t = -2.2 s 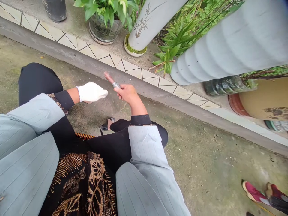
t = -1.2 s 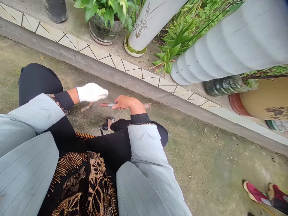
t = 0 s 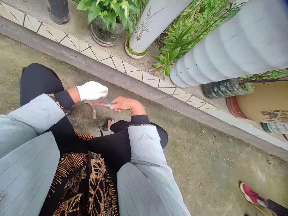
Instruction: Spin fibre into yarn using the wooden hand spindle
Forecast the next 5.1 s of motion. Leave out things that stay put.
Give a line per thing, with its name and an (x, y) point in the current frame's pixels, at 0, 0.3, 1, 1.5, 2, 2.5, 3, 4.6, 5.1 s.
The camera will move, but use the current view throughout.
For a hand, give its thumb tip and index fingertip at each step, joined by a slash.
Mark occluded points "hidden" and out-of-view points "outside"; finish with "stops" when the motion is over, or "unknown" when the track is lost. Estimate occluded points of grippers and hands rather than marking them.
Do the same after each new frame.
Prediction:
wooden stick wound with grey yarn: (111, 106) (118, 92) (103, 115) (117, 94) (104, 112) (118, 90) (114, 94) (108, 106) (118, 91)
curved wooden hand spindle: (92, 107) (92, 107) (96, 105) (85, 108) (83, 116) (89, 112) (81, 106) (90, 111) (91, 108)
left hand: (105, 94)/(103, 95) (106, 93)/(105, 96) (100, 99)/(97, 100) (101, 103)/(97, 104) (101, 99)/(98, 100) (102, 105)/(98, 105) (101, 96)/(99, 97) stops
right hand: (110, 109)/(114, 110) (114, 96)/(116, 98) (105, 118)/(106, 117) (112, 97)/(115, 99) (104, 116)/(104, 116) (114, 92)/(116, 96) (110, 99)/(112, 101) (106, 111)/(106, 111) (114, 95)/(117, 95)

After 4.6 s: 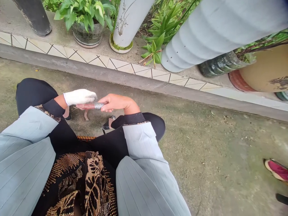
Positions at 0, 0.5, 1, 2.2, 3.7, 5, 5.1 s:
wooden stick wound with grey yarn: (100, 106) (110, 90) (104, 93) (106, 96) (94, 83) (97, 86) (97, 86)
left hand: (93, 99)/(93, 101) (95, 100)/(93, 100) (98, 98)/(97, 100) (97, 102)/(93, 104) (95, 75)/(93, 80) (99, 80)/(96, 84) (99, 81)/(94, 86)
right hand: (99, 112)/(100, 111) (107, 94)/(110, 94) (101, 98)/(104, 99) (104, 100)/(108, 101) unknown

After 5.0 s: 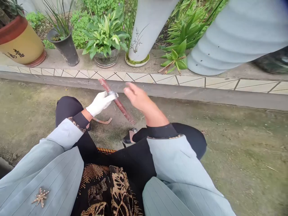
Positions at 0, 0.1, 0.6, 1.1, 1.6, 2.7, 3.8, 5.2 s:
wooden stick wound with grey yarn: (116, 99) (116, 99) (129, 92) (119, 114) (122, 117) (133, 92) (127, 104) (124, 102)
left hand: (118, 94)/(115, 97) (117, 94)/(113, 99) (114, 104)/(114, 105) (117, 109)/(116, 113) (113, 113)/(112, 115) (116, 113)/(113, 116) (117, 117)/(114, 121) unknown
right hand: (119, 92)/(117, 87) (114, 99)/(112, 90) (127, 96)/(126, 95) (119, 118)/(125, 120) (122, 120)/(126, 121) (129, 92)/(132, 98) (124, 106)/(128, 108) (120, 109)/(124, 111)

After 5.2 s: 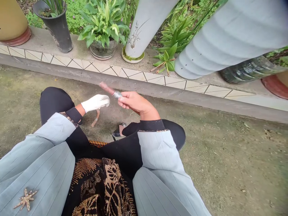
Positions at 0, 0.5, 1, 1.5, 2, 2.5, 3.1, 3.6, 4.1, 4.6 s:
wooden stick wound with grey yarn: (119, 96) (118, 110) (127, 92) (118, 113) (129, 91) (115, 118) (126, 95) (115, 114) (116, 91) (115, 115)
curved wooden hand spindle: hidden (101, 114) (98, 114) (96, 119) (96, 119) (95, 119) (93, 117) (96, 121) (104, 115) (100, 118)
right hand: (115, 103)/(119, 105) (119, 113)/(121, 114) (126, 96)/(126, 99) (120, 115)/(122, 117) (126, 95)/(129, 98) (117, 120)/(121, 120) (124, 98)/(125, 100) (118, 116)/(118, 118) (115, 95)/(117, 97) (116, 116)/(118, 117)

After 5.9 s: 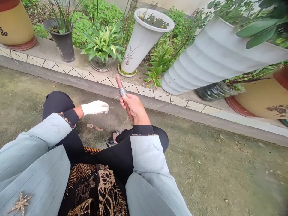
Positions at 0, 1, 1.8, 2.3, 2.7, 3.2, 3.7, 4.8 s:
wooden stick wound with grey yarn: (124, 95) (122, 100) (126, 98) (107, 124) (128, 97) (109, 122) (133, 96) (125, 99)
curved wooden hand spindle: (95, 127) (95, 122) (94, 123) stops
left hand: (108, 109)/(106, 113) (107, 113)/(104, 116) (108, 112)/(104, 115) (103, 106)/(102, 110) (109, 113)/(105, 117) (105, 110)/(103, 113) (108, 114)/(105, 117) (108, 114)/(105, 117)
right hand: (120, 95)/(121, 99) (120, 103)/(121, 106) (124, 100)/(125, 103) (110, 126)/(112, 126) (124, 99)/(125, 103) (111, 125)/(113, 125) (128, 96)/(129, 100) (122, 102)/(123, 103)

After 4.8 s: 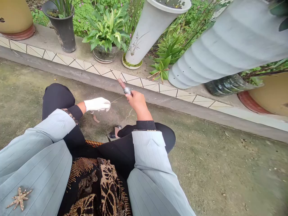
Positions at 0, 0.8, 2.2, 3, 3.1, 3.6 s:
wooden stick wound with grey yarn: (128, 92) (126, 94) (113, 118) (115, 115) (114, 116) (126, 96)
curved wooden hand spindle: (94, 118) (103, 113) hidden (98, 111) (97, 112) hidden
right hand: (125, 95)/(125, 97) (123, 97)/(124, 99) (115, 121)/(118, 121) (116, 118)/(119, 119) (116, 118)/(117, 118) (124, 99)/(126, 101)

